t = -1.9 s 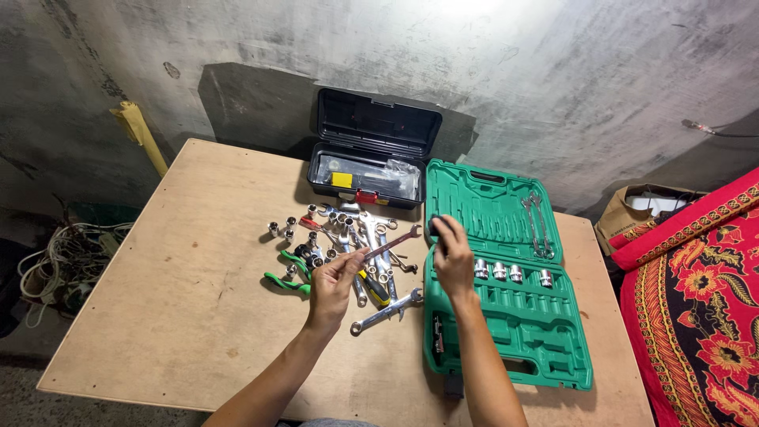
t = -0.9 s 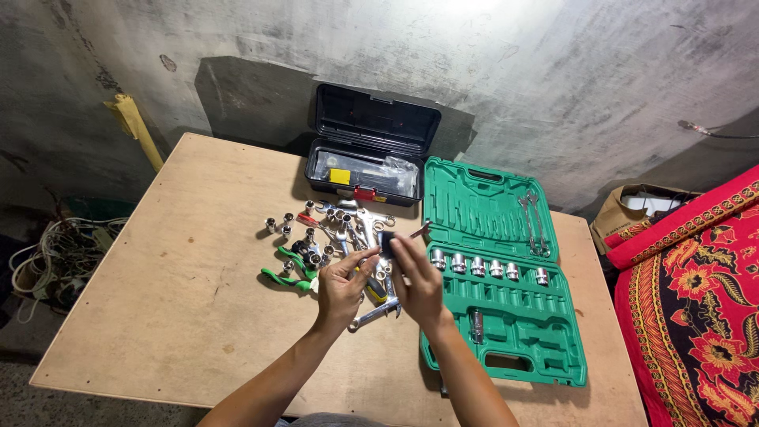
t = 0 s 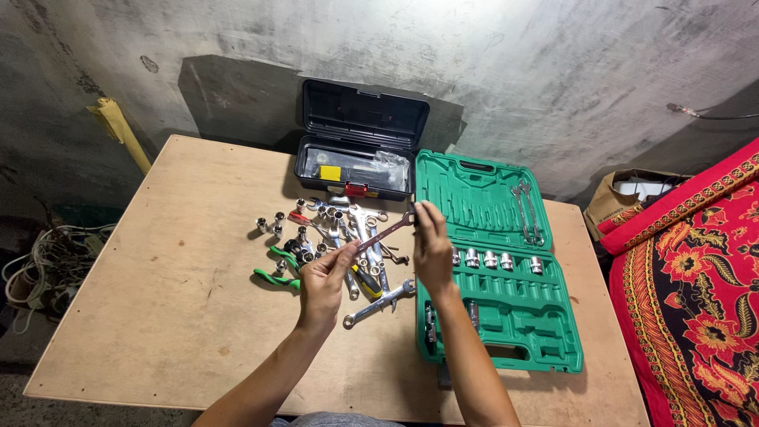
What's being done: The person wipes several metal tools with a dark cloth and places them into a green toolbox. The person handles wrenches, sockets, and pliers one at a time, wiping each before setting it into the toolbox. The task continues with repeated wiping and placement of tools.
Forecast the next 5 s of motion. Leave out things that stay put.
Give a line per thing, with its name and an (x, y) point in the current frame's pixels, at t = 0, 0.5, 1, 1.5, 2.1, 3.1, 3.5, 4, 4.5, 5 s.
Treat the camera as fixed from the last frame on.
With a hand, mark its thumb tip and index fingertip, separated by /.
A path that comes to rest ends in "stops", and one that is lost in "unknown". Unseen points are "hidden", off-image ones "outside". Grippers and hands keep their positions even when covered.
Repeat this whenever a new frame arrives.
silver combination wrench: (379, 236) (376, 240) (378, 235) (372, 233) (374, 233) (378, 233) (381, 222) (394, 242) (395, 232) (361, 233)
small dark wiping cloth: (419, 217) (383, 234) (393, 223) (436, 210) (420, 213) (379, 235) (430, 215) (401, 236) (395, 245) (370, 254)
left hand: (351, 252)/(356, 243) (347, 251)/(357, 245) (340, 246)/(351, 245) (339, 245)/(349, 242) (347, 246)/(354, 239) (355, 248)/(362, 238) (353, 247)/(359, 234) (375, 273)/(381, 264) (354, 254)/(361, 256) (360, 221)/(363, 215)
right hand: (418, 223)/(418, 202) (390, 245)/(382, 228) (392, 244)/(395, 228) (436, 224)/(441, 198) (424, 226)/(427, 202) (388, 248)/(377, 229) (427, 219)/(434, 201) (413, 225)/(406, 214) (394, 234)/(393, 226) (366, 240)/(357, 239)

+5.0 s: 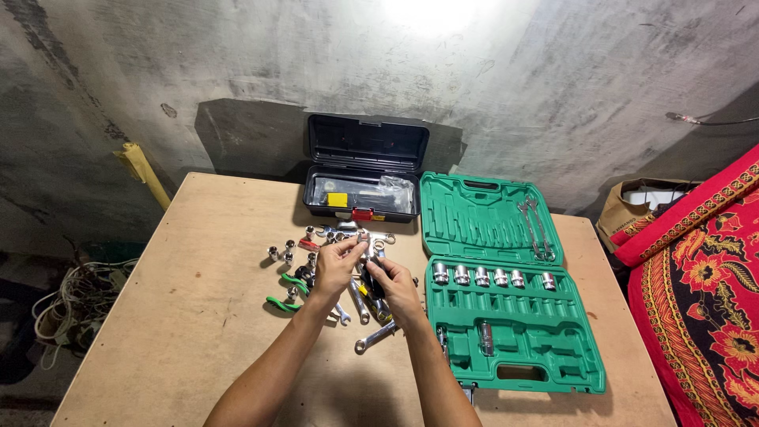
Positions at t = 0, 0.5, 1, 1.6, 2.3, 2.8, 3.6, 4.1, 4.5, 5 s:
small dark wiping cloth: (375, 279) (388, 283) (374, 258) (394, 245) (383, 249) (421, 242) (388, 250) (423, 245) (386, 254) (355, 261)
left hand: (363, 247)/(367, 241) (346, 248)/(350, 252) (349, 254)/(355, 248) (338, 253)/(345, 246) (338, 264)/(345, 253) (336, 262)/(342, 251) (343, 263)/(349, 252) (333, 262)/(339, 252) (340, 265)/(347, 262) (338, 265)/(345, 256)
right hand: (370, 265)/(362, 264) (383, 284)/(376, 276) (378, 267)/(373, 252) (394, 255)/(392, 240) (390, 262)/(391, 240) (421, 250)/(422, 231) (393, 258)/(391, 242) (421, 252)/(424, 232) (392, 260)/(385, 246) (371, 272)/(359, 256)

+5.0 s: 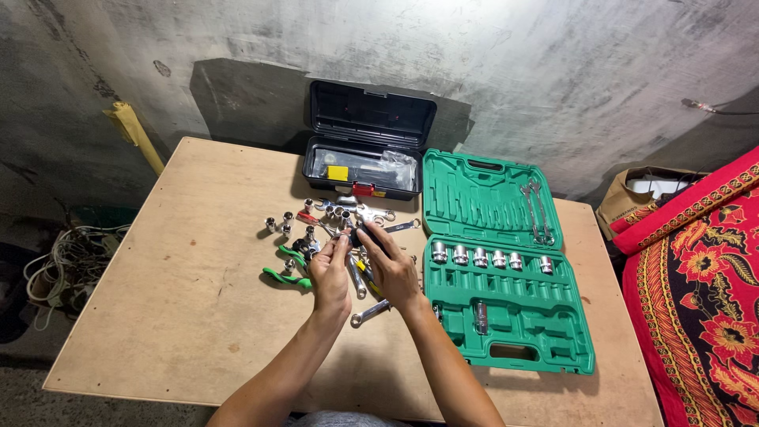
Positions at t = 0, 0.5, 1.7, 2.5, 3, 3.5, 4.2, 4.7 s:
small dark wiping cloth: (361, 236) (416, 224) (433, 215) (407, 219) (426, 212) (430, 218) (434, 212) (427, 215)
left hand: (342, 239)/(349, 230) (341, 239)/(347, 229) (350, 237)/(353, 224) (368, 243)/(373, 230) (360, 243)/(365, 231) (352, 235)/(354, 220) (337, 232)/(344, 226) (344, 247)/(351, 244)
right hand: (376, 248)/(366, 231) (417, 233)/(418, 212) (431, 219)/(433, 201) (413, 230)/(409, 212) (430, 219)/(429, 202) (429, 218)/(430, 206) (435, 223)/(435, 200) (431, 222)/(425, 204)

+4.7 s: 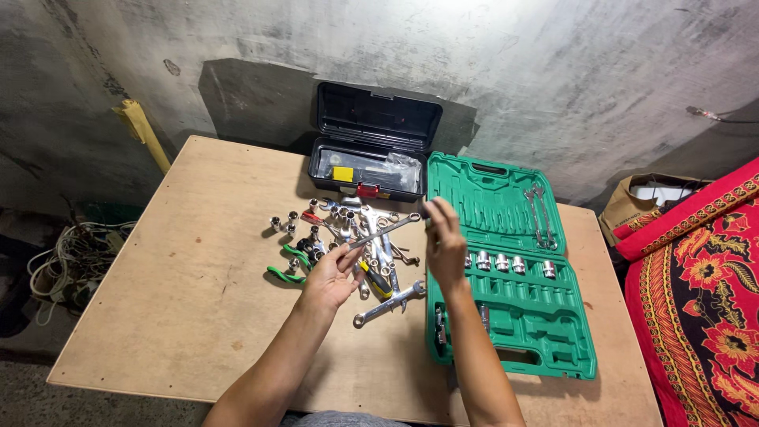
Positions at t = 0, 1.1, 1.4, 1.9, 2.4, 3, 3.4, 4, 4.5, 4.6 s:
silver combination wrench: (382, 231) (385, 232) (379, 226) (379, 227) (374, 226) (375, 224) stops
small dark wiping cloth: (428, 213) (375, 235) (439, 202) (415, 214) (384, 222) (378, 226) (434, 207) (430, 206) (420, 214) (431, 208)
left hand: (344, 246)/(351, 243) (350, 245)/(357, 243) (342, 238)/(350, 233) (347, 236)/(354, 229) (347, 233)/(355, 224) (356, 233)/(359, 220) (346, 229)/(351, 219) stops
right hand: (432, 221)/(426, 203) (384, 243)/(373, 229) (443, 212)/(445, 190) (423, 224)/(416, 208) (383, 233)/(381, 220) (385, 235)/(383, 217) (433, 209)/(440, 192) (429, 208)/(433, 194) (421, 221)/(420, 204) (432, 215)/(433, 198)

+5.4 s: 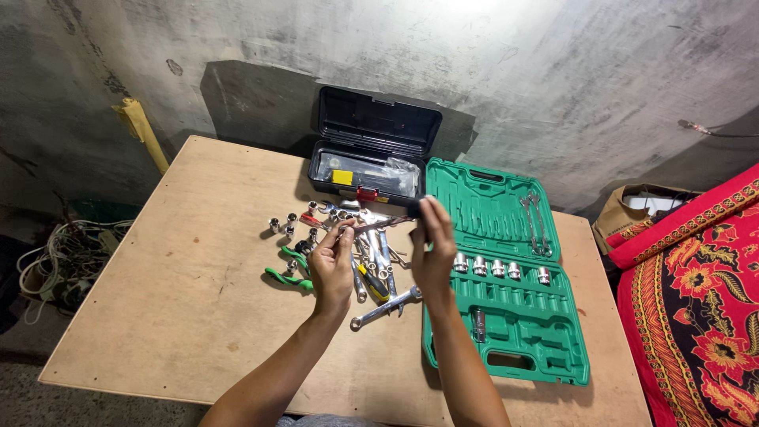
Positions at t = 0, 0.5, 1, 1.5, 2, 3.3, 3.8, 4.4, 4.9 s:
silver combination wrench: (378, 224) (376, 223) (388, 232) (388, 236) (384, 233) (379, 231) (377, 227) (379, 227) (381, 233)
small dark wiping cloth: (420, 212) (425, 209) (418, 222) (392, 235) (409, 228) (382, 232) (419, 214) (434, 212) (414, 215)
left hand: (351, 230)/(355, 219) (342, 230)/(346, 219) (369, 246)/(376, 234) (377, 253)/(383, 239) (368, 248)/(374, 236) (356, 239)/(360, 225) (340, 233)/(344, 225) (339, 238)/(344, 234) (349, 247)/(354, 245)
right hand: (419, 223)/(421, 201) (430, 217)/(430, 196) (419, 226)/(416, 208) (402, 242)/(398, 223) (411, 238)/(409, 218) (390, 241)/(387, 220) (417, 229)/(416, 204) (433, 220)/(434, 196) (415, 224)/(408, 207)

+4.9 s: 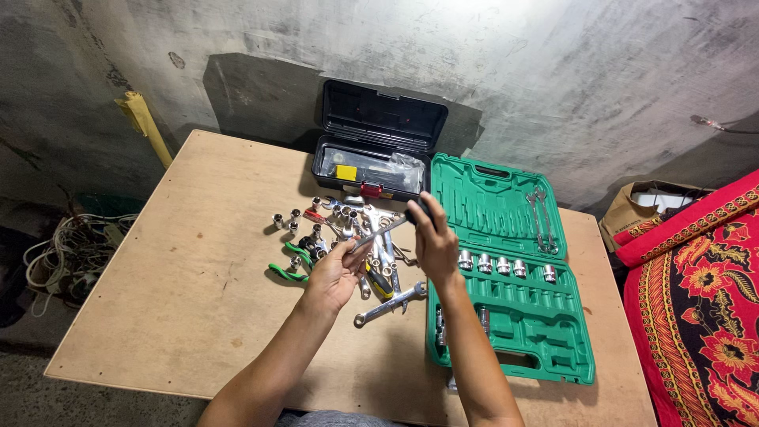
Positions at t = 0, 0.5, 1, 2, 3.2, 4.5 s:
small dark wiping cloth: (417, 211) (386, 228) (383, 231) (421, 209) (384, 227) (386, 228)
left hand: (351, 243)/(356, 240) (355, 244)/(362, 240) (351, 239)/(357, 237) (351, 237)/(359, 234) (354, 232)/(360, 224) (353, 235)/(360, 227)
right hand: (419, 220)/(411, 202) (391, 238)/(381, 222) (393, 243)/(385, 227) (422, 215)/(415, 197) (389, 235)/(382, 219) (390, 234)/(380, 219)

